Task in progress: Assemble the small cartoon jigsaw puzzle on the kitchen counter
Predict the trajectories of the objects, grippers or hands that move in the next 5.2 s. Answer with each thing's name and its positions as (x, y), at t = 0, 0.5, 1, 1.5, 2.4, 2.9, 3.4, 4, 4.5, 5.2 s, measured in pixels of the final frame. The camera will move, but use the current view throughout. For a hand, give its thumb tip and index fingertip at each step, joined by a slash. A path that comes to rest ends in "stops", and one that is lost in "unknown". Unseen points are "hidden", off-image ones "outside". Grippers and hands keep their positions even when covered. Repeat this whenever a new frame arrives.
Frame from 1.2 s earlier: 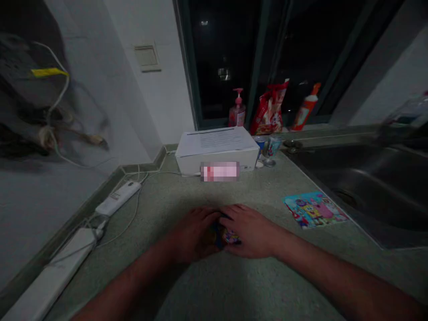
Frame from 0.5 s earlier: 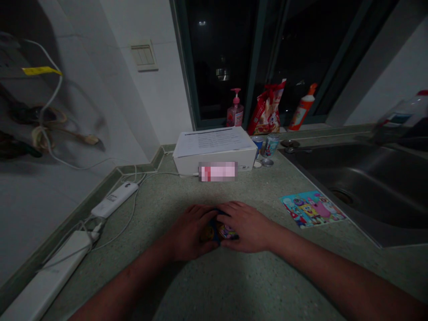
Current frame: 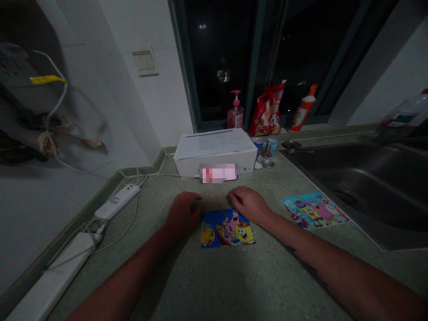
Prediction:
left hand: (198, 205)/(201, 200) (208, 201)/(209, 199) (209, 203)/(210, 203) (215, 207)/(214, 209) (211, 209)/(213, 210) (215, 216)/(218, 211) (215, 216)/(218, 212) (216, 217)/(221, 212) (217, 216)/(221, 210) (214, 211)/(218, 210)
right hand: (232, 196)/(232, 201) (230, 200)/(229, 202) (223, 232)/(219, 221) (222, 226)/(218, 219) (223, 223)/(215, 214) (225, 221)/(218, 211) (225, 220)/(217, 212) (229, 215)/(215, 214) (228, 212)/(215, 212) (225, 211)/(218, 210)

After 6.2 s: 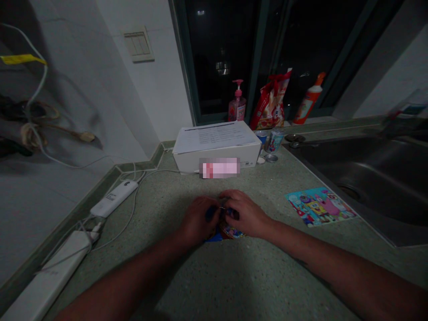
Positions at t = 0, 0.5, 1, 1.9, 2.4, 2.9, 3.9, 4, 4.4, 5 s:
left hand: (216, 210)/(220, 208) (214, 206)/(217, 197) (218, 213)/(222, 203) (212, 210)/(221, 202) (207, 203)/(214, 198) (206, 187)/(209, 181) (207, 188)/(207, 185) stops
right hand: (227, 215)/(224, 214) (226, 210)/(223, 209) (226, 216)/(222, 203) (225, 220)/(219, 207) (227, 211)/(222, 205) (230, 204)/(222, 202) (228, 207)/(223, 204) (226, 213)/(222, 205) (226, 215)/(221, 206) (226, 214)/(218, 211)

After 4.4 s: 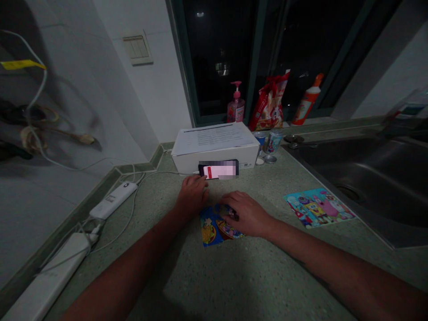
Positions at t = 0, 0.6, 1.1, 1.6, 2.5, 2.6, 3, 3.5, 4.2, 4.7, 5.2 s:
left hand: (206, 189)/(208, 187) (207, 190)/(209, 187) (214, 194)/(214, 189) (212, 193)/(214, 191) (213, 213)/(218, 206) (213, 213)/(218, 207) (209, 208)/(217, 205) (218, 223)/(217, 206) (207, 212)/(218, 207) (210, 213)/(217, 207) (213, 247)/(217, 213)
right hand: (225, 217)/(220, 207) (225, 215)/(217, 212) (224, 216)/(216, 214) (224, 216)/(218, 211) (228, 208)/(218, 207) (228, 208)/(219, 206) (234, 197)/(226, 186) (242, 188)/(234, 184) (241, 190)/(233, 186) stops

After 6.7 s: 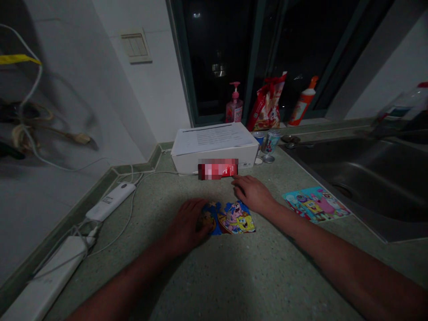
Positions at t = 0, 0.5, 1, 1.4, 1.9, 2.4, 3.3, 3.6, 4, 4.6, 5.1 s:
left hand: (209, 225)/(210, 204) (209, 226)/(211, 204) (209, 221)/(210, 200) (210, 220)/(209, 199) (208, 221)/(212, 203) (206, 219)/(214, 207) (217, 236)/(220, 210) (217, 236)/(221, 213) (217, 235)/(221, 213) (217, 236)/(221, 213) (214, 230)/(215, 206)
right hand: (237, 189)/(232, 185) (236, 188)/(232, 185) (235, 188)/(231, 185) (231, 189)/(227, 187) (229, 189)/(225, 185) (232, 186)/(228, 186) (233, 184)/(228, 184) (232, 185)/(228, 179) (232, 186)/(226, 177) (233, 185)/(227, 180) (235, 201)/(233, 194)

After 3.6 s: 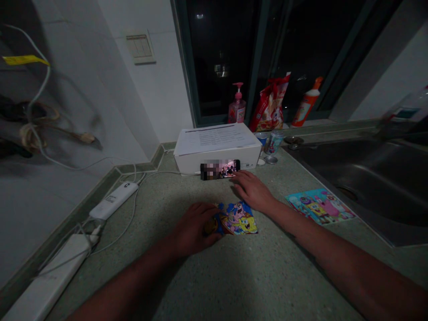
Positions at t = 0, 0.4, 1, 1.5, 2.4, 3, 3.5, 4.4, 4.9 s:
left hand: (219, 236)/(223, 213) (219, 236)/(223, 214) (219, 236)/(223, 213) (216, 230)/(217, 206) (215, 231)/(216, 205) (214, 229)/(216, 205) (216, 229)/(220, 208) (218, 229)/(223, 210) (221, 232)/(225, 212)
right hand: (235, 186)/(230, 180) (235, 186)/(229, 178) (235, 186)/(229, 180) (237, 202)/(235, 195) (237, 206)/(229, 199) (228, 223)/(221, 205) (230, 225)/(222, 206) (228, 229)/(218, 211) (228, 229)/(218, 221)

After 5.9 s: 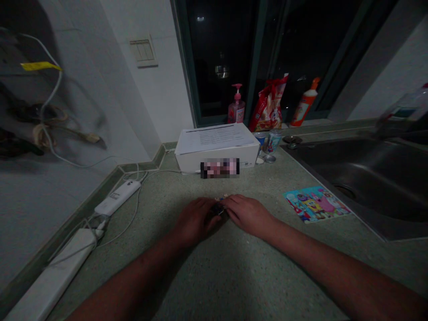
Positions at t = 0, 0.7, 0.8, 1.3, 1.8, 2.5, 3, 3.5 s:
left hand: (219, 217)/(220, 206) (215, 215)/(219, 205) (214, 213)/(218, 205) (217, 216)/(220, 205) (215, 212)/(220, 203) (215, 221)/(220, 209) (204, 225)/(220, 210) (205, 222)/(216, 205)
right hand: (227, 210)/(219, 205) (226, 212)/(220, 203) (227, 210)/(220, 204) (226, 215)/(220, 198) (225, 206)/(218, 202) (236, 219)/(233, 206) (234, 212)/(225, 206) (238, 204)/(224, 197)

